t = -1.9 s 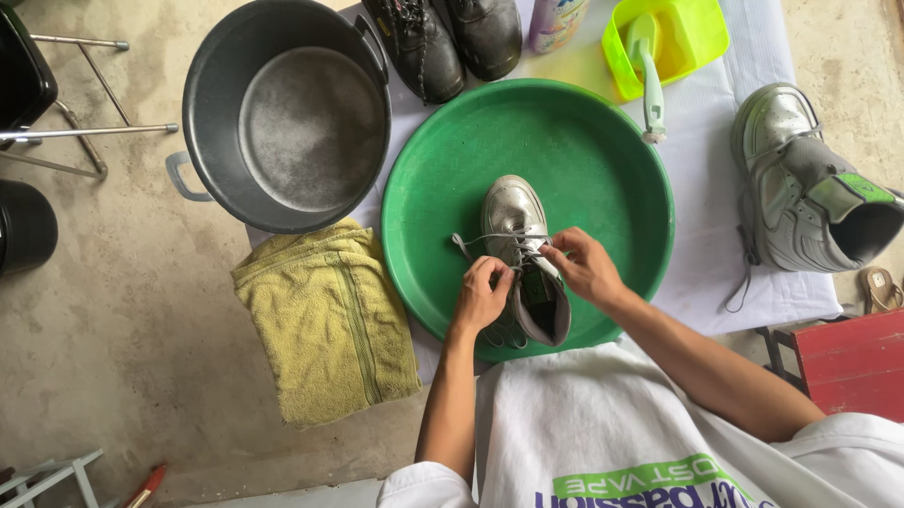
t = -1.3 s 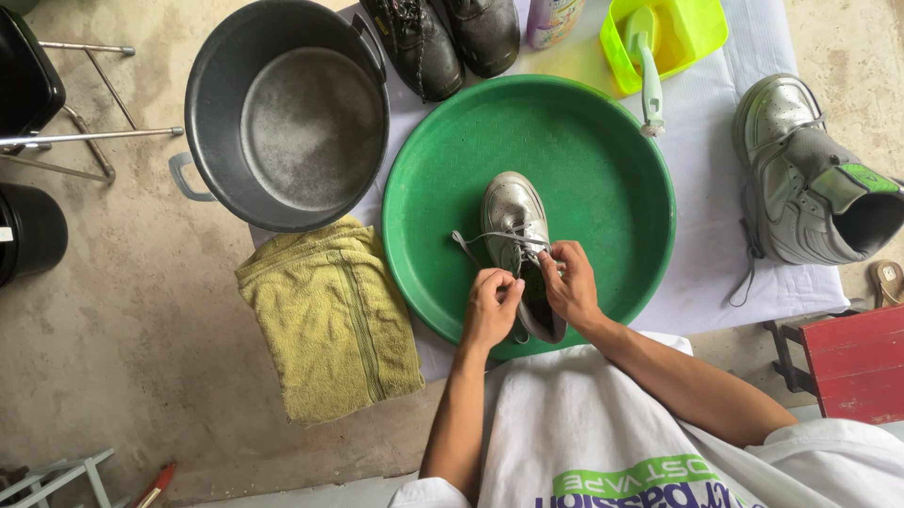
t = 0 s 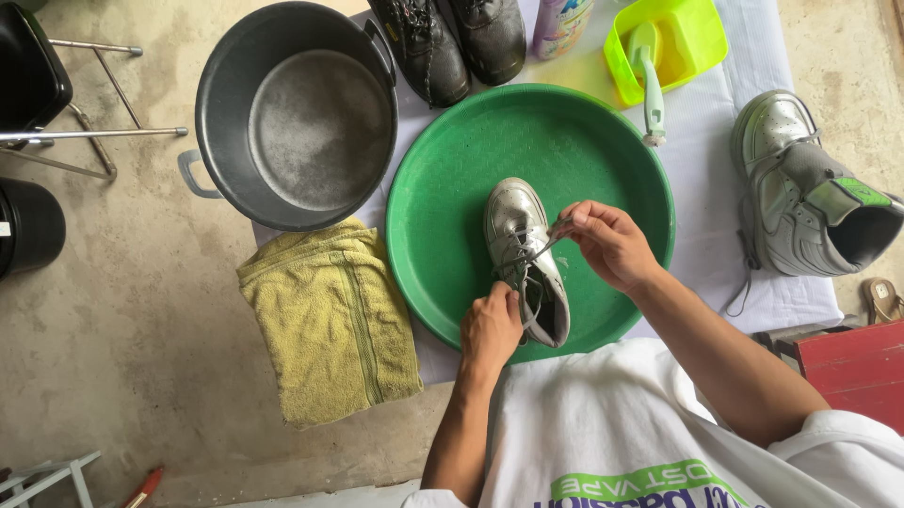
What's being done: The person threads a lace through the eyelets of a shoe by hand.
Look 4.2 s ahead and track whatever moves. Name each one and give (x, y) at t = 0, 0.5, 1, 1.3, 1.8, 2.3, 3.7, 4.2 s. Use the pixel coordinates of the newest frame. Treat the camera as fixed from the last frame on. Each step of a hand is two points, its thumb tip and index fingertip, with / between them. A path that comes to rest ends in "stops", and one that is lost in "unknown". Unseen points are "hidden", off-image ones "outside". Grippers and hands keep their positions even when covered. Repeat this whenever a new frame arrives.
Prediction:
gray shoelace: (531, 254) (524, 252) (523, 254) (527, 253) (565, 252) (569, 249) (560, 231) (545, 245)
left hand: (521, 294)/(513, 298) (530, 289)/(518, 286) (508, 289)/(499, 291) (521, 282)/(505, 291) (527, 271)/(509, 269) (536, 304)/(527, 306) (542, 252)/(535, 244) (552, 255)/(542, 253)
right hand: (580, 218)/(570, 224) (557, 287)/(567, 267) (570, 280)/(576, 263) (565, 279)/(573, 266) (677, 223)/(664, 184) (714, 196)/(706, 180) (666, 227)/(661, 212) (566, 252)/(556, 236)

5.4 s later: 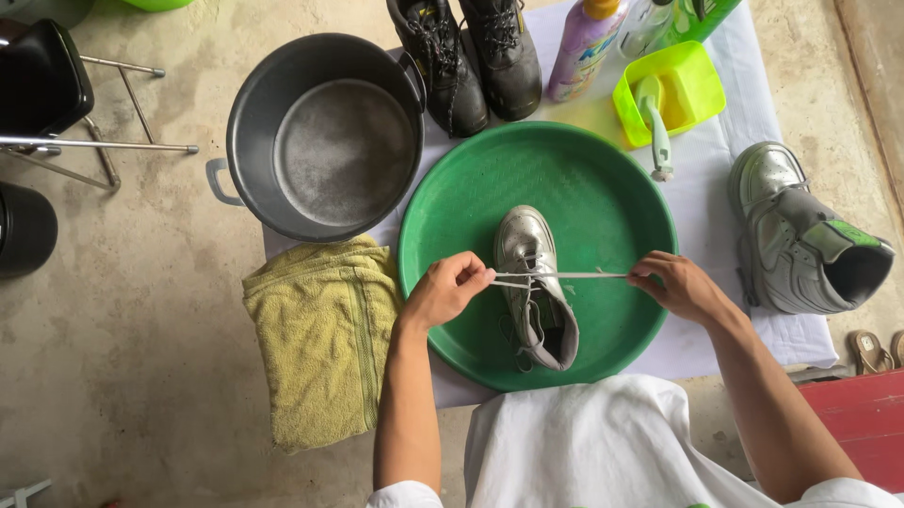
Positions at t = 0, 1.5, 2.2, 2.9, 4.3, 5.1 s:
gray shoelace: (537, 277) (512, 261) (508, 258) (513, 246) (537, 274) (537, 273)
left hand: (491, 274)/(478, 286) (464, 254)/(453, 238) (465, 263)/(458, 250) (479, 240)/(475, 225) (526, 306)/(521, 300) (541, 309)/(534, 302)
right hand: (632, 283)/(630, 277) (559, 282)/(558, 283) (577, 266)/(571, 267) (583, 261)/(579, 250) (549, 294)/(544, 279) (546, 299)/(538, 279)

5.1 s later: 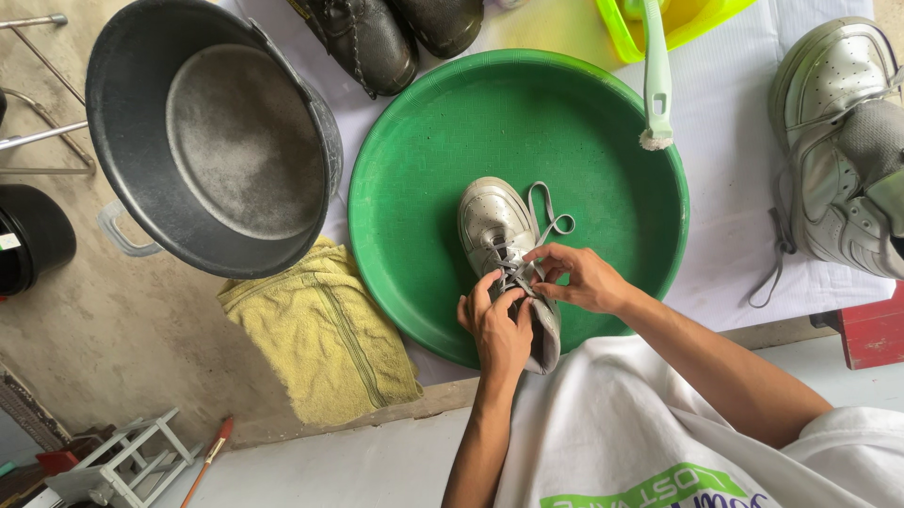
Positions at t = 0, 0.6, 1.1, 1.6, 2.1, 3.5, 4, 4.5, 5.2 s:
left hand: (532, 303)/(523, 292) (537, 285)/(537, 284) (535, 285)/(532, 287) (535, 288)/(529, 287) (530, 290)/(527, 288) (529, 296)/(526, 293) (509, 307)/(503, 300) (523, 309)/(518, 302) (523, 307)/(515, 300)
right hand: (537, 289)/(528, 260) (551, 279)/(540, 252) (544, 297)/(540, 287) (548, 294)/(543, 281) (547, 297)/(538, 283) (548, 302)/(534, 287) (544, 294)/(536, 283) (544, 296)/(536, 284) (538, 299)/(527, 290)

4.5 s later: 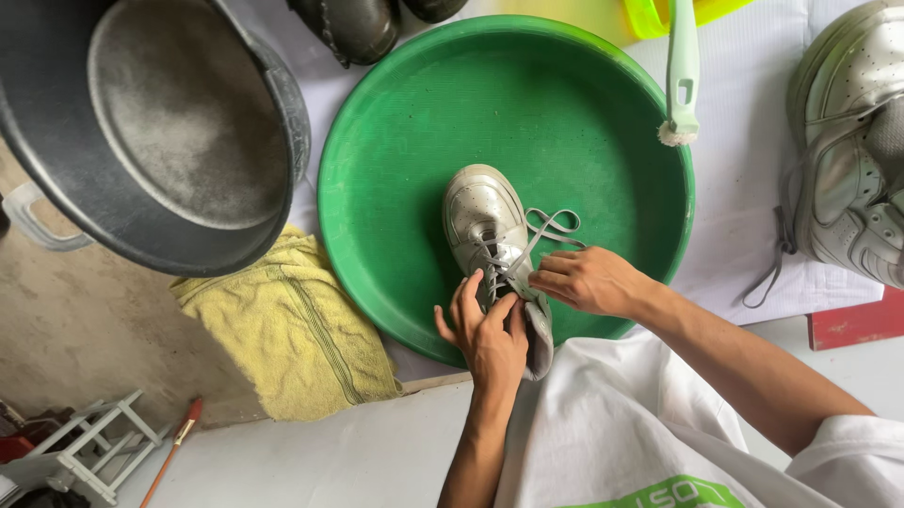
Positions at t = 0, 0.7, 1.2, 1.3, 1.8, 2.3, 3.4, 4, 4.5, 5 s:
gray shoelace: (521, 254) (517, 255) (516, 261) (516, 261) (514, 262) (510, 263) (509, 269) stops
left hand: (522, 306)/(515, 298) (521, 303)/(512, 295) (519, 304)/(510, 295) (519, 304)/(510, 295) (518, 303)/(510, 294) (514, 300)/(511, 291) (519, 303)/(509, 286) (523, 296)/(513, 289) (512, 292)/(503, 306) (517, 287)/(512, 279)
right hand: (544, 293)/(535, 279) (538, 295)/(526, 286) (531, 297)/(524, 288) (531, 299)/(521, 289) (529, 299)/(522, 285) (527, 297)/(521, 286) (533, 298)/(521, 283) (516, 290)/(522, 277) (521, 278)/(525, 264) (528, 271)/(527, 259)

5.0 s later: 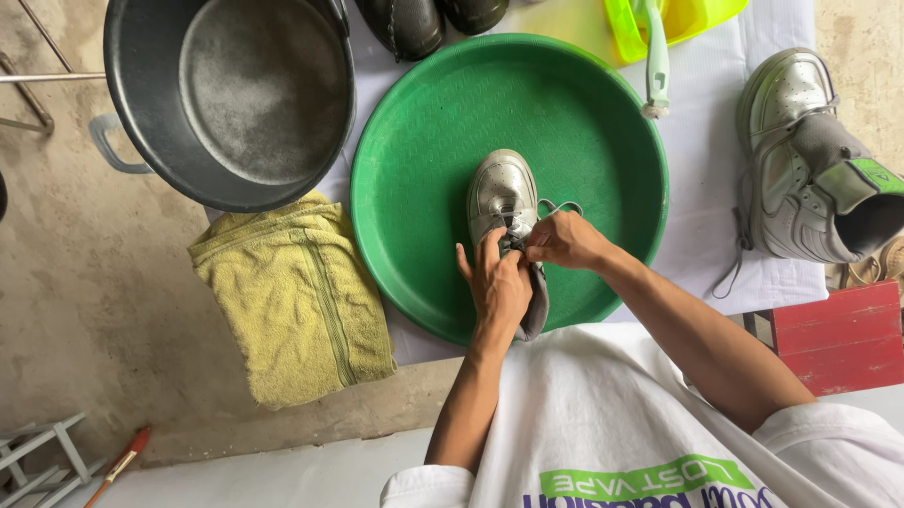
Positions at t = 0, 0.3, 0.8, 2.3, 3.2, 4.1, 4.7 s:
gray shoelace: (518, 234) (518, 249) (507, 293) (513, 254) stops
left hand: (525, 261)/(520, 255) (503, 304)/(498, 309) (385, 400)/(374, 400) (473, 309)/(464, 299) (505, 273)/(488, 273) (522, 281)/(501, 252) (524, 282)/(502, 252)
right hand: (532, 255)/(532, 248) (534, 251)/(537, 242) (565, 233)/(568, 218) (551, 241)/(555, 232) (555, 272)/(561, 245) (558, 237)/(547, 213) (564, 233)/(559, 205)

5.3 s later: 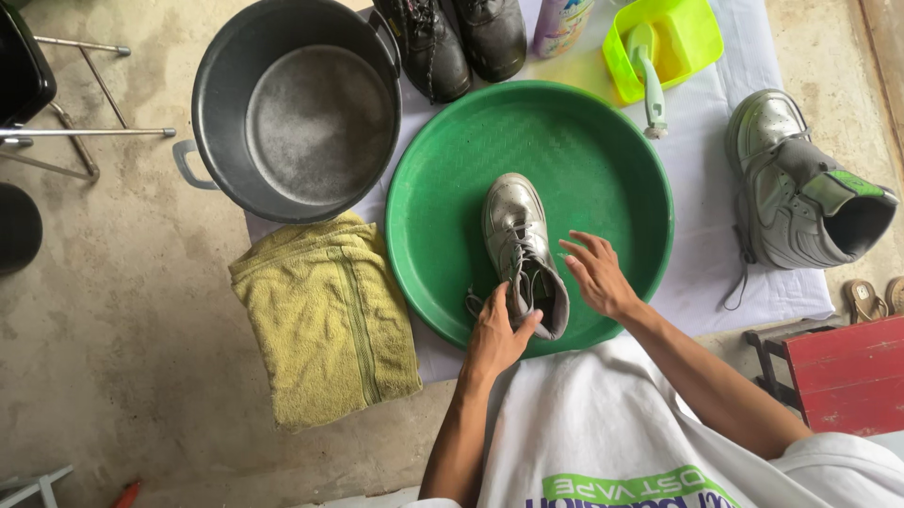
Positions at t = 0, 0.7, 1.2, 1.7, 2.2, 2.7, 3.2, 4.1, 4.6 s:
gray shoelace: (520, 264) (515, 288) (567, 258) (603, 250) (522, 257) (517, 274) (519, 288) (515, 261) (520, 257)
left hand: (537, 314)/(506, 281) (529, 362)/(500, 295) (432, 291)/(412, 258) (542, 273)/(531, 243) (512, 281)/(523, 273) (563, 346)/(565, 339) (527, 343)/(528, 335) (410, 244)/(430, 258) (413, 240)/(426, 255)
right hand: (568, 262)/(563, 244) (516, 336)/(505, 313) (650, 214)/(639, 211) (790, 199)/(749, 210) (566, 282)/(559, 222) (558, 287)/(562, 276) (520, 272)/(521, 262) (646, 216)/(642, 179) (662, 232)/(657, 201)

